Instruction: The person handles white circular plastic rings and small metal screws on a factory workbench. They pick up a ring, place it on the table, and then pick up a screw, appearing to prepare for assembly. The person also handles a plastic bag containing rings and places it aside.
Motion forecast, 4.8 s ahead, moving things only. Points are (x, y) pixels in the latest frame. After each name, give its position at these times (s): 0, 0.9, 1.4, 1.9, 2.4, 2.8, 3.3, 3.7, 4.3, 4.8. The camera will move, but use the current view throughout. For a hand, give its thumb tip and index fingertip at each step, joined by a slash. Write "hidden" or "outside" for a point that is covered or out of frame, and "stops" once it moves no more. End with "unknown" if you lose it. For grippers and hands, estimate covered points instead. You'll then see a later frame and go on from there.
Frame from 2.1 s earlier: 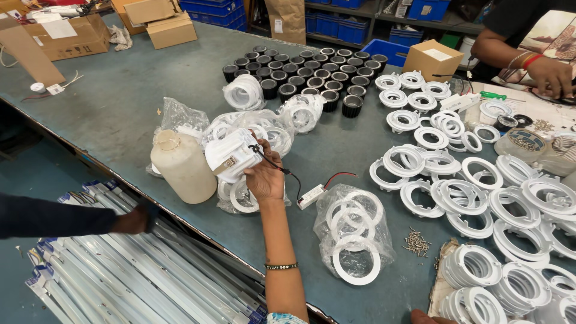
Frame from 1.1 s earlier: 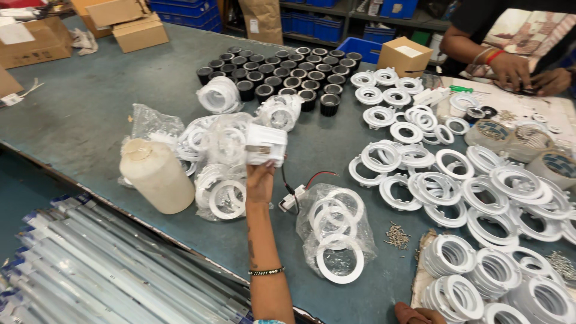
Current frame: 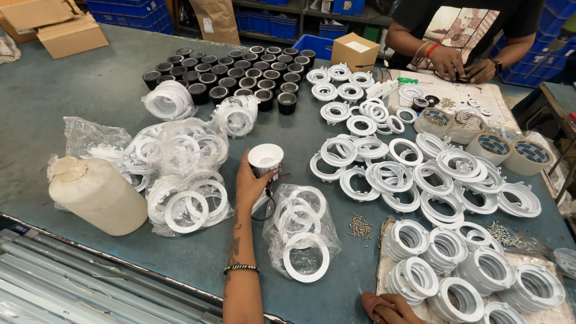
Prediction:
white downlight fixture with wired driver: (265, 162) (265, 162) (172, 196) (58, 322) outside hidden hidden hidden hidden hidden
white plastic ring: (306, 257) (306, 257) (306, 257) (306, 257) (306, 257) (306, 257) (306, 257) (313, 263) (329, 274) (347, 298)
reddish-brown wiping cloth: (371, 302) (378, 299) (369, 312) (371, 305) (371, 318) (364, 306) (363, 297) (375, 312) (375, 307) (374, 294)
left hand: (276, 171)/(250, 148) (276, 174)/(247, 151) (206, 197)/(197, 156) outside outside (159, 295)/(158, 287) (306, 270)/(306, 275) (312, 271)/(302, 254) (344, 297)/(314, 253) outside/(337, 270)
right hand: (373, 308)/(374, 304) (363, 294)/(365, 275) (219, 220)/(178, 176) (127, 267)/(123, 266) outside (272, 305)/(269, 295) (370, 309)/(369, 302) outside/(379, 318) (383, 322)/(378, 311) (378, 302)/(375, 294)

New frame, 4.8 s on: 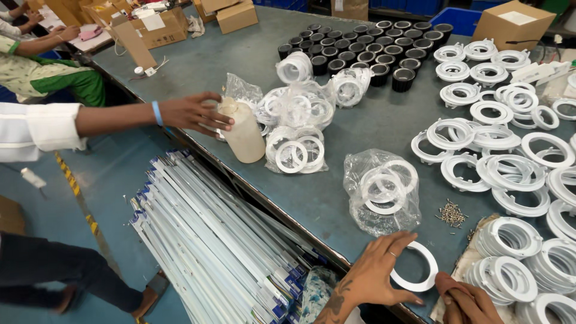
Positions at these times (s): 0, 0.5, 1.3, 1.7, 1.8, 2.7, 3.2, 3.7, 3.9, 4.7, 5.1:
reddish-brown wiping cloth: (446, 283) (445, 281) (450, 286) (435, 286) (438, 269) (422, 256) (432, 264) (408, 259) (406, 280) (429, 260) (408, 296)
left hand: (417, 304)/(409, 237) (421, 304)/(405, 232) (418, 295)/(411, 233) (412, 297)/(411, 234) (411, 297)/(413, 236) (413, 295)/(411, 234) (410, 296)/(407, 233) (409, 294)/(404, 227) (407, 295)/(403, 227) (413, 292)/(403, 227) (414, 291)/(403, 228)
right hand: (448, 293)/(447, 284) (448, 291)/(446, 282) (458, 310)/(451, 292) (446, 312)/(435, 288) (448, 295)/(435, 272) (433, 282)/(420, 259) (444, 290)/(428, 268) (421, 280)/(405, 263) (424, 309)/(406, 283) (430, 286)/(428, 262) outside/(406, 300)

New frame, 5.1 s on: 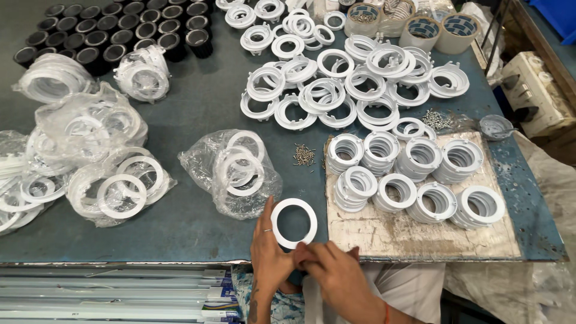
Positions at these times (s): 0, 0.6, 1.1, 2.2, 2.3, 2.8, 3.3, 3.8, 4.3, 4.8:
reddish-brown wiping cloth: (303, 255) (333, 227) (340, 236) (339, 234) (339, 233) (299, 253) (294, 253) (293, 249) (287, 247) (281, 232)
right hand: (321, 275)/(304, 260) (343, 238)/(334, 236) (345, 222)/(329, 226) (340, 225)/(329, 232) (341, 226)/(329, 231) (311, 263)/(303, 256) (310, 260)/(298, 257) (308, 258)/(295, 252) (304, 261)/(293, 255) (297, 249)/(284, 238)

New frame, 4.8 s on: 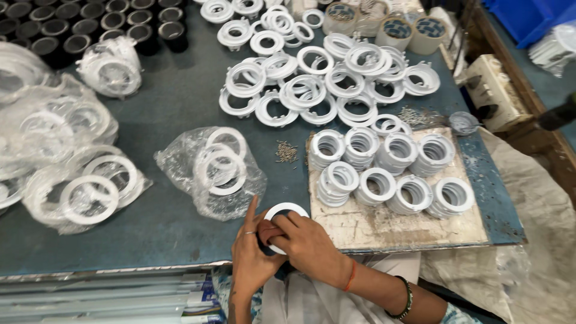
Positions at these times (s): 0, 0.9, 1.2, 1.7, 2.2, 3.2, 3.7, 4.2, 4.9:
white plastic ring: (286, 228) (282, 222) (282, 218) (272, 218) (269, 212) (265, 69) (258, 70) (257, 99) (257, 128)
reddish-brown wiping cloth: (268, 232) (307, 229) (315, 222) (309, 231) (308, 237) (301, 240) hidden hidden (300, 237)
left hand: (289, 252)/(253, 196) (294, 240)/(261, 200) (295, 236)/(263, 200) (287, 231)/(254, 203) (287, 228)/(260, 201) (291, 85)/(237, 45) (270, 89)/(267, 31) (269, 118)/(257, 62) (275, 161)/(259, 98)
right hand: (284, 249)/(272, 238) (322, 240)/(310, 237) (331, 227)/(316, 227) (324, 241)/(311, 233) (321, 247)/(313, 246) (305, 243)/(307, 238) unknown

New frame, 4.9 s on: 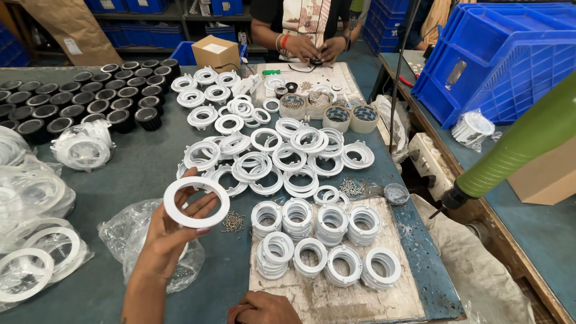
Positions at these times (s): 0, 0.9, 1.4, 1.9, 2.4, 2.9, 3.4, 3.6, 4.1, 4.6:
white plastic ring: (196, 202) (266, 134) (271, 135) (268, 140) stops
white plastic ring: (165, 243) (165, 243) (165, 243) (165, 243) (165, 243) (165, 243) (144, 241) (145, 254) (178, 317) (211, 312)
left hand: (201, 233)/(196, 176) (273, 142)/(255, 111) (280, 143)/(275, 124) (287, 138)/(276, 119) (191, 271)/(197, 260) (170, 264)/(159, 247) (161, 248)/(136, 229) (162, 265)/(130, 239) outside/(141, 296) outside/(182, 290)

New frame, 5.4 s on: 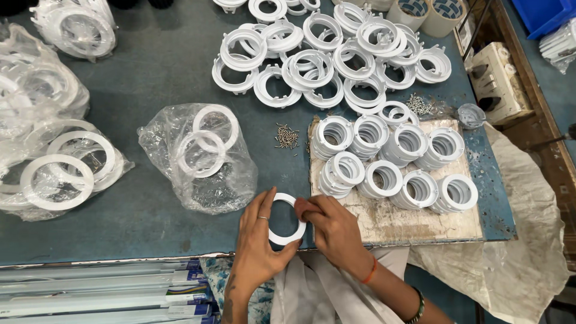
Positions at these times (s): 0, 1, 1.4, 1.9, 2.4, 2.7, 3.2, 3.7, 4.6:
reddish-brown wiping cloth: (306, 210) (324, 237) (333, 234) (315, 219) (278, 210) (280, 234) (276, 229) (306, 231) (316, 221)
left hand: (296, 240)/(270, 187) (298, 241)/(274, 190) (301, 244)/(277, 195) (305, 243)/(261, 189) (299, 246)/(253, 190) (298, 246)/(244, 190) (298, 245)/(260, 192) (299, 237)/(253, 190) (300, 225)/(262, 194)
right hand: (318, 224)/(306, 217) (335, 243)/(328, 246) (342, 237)/(337, 246) (315, 230)/(312, 222) (296, 226)/(281, 220) (295, 246)/(286, 246) (297, 237)/(283, 238) (324, 238)/(313, 239) (326, 229)/(324, 231)

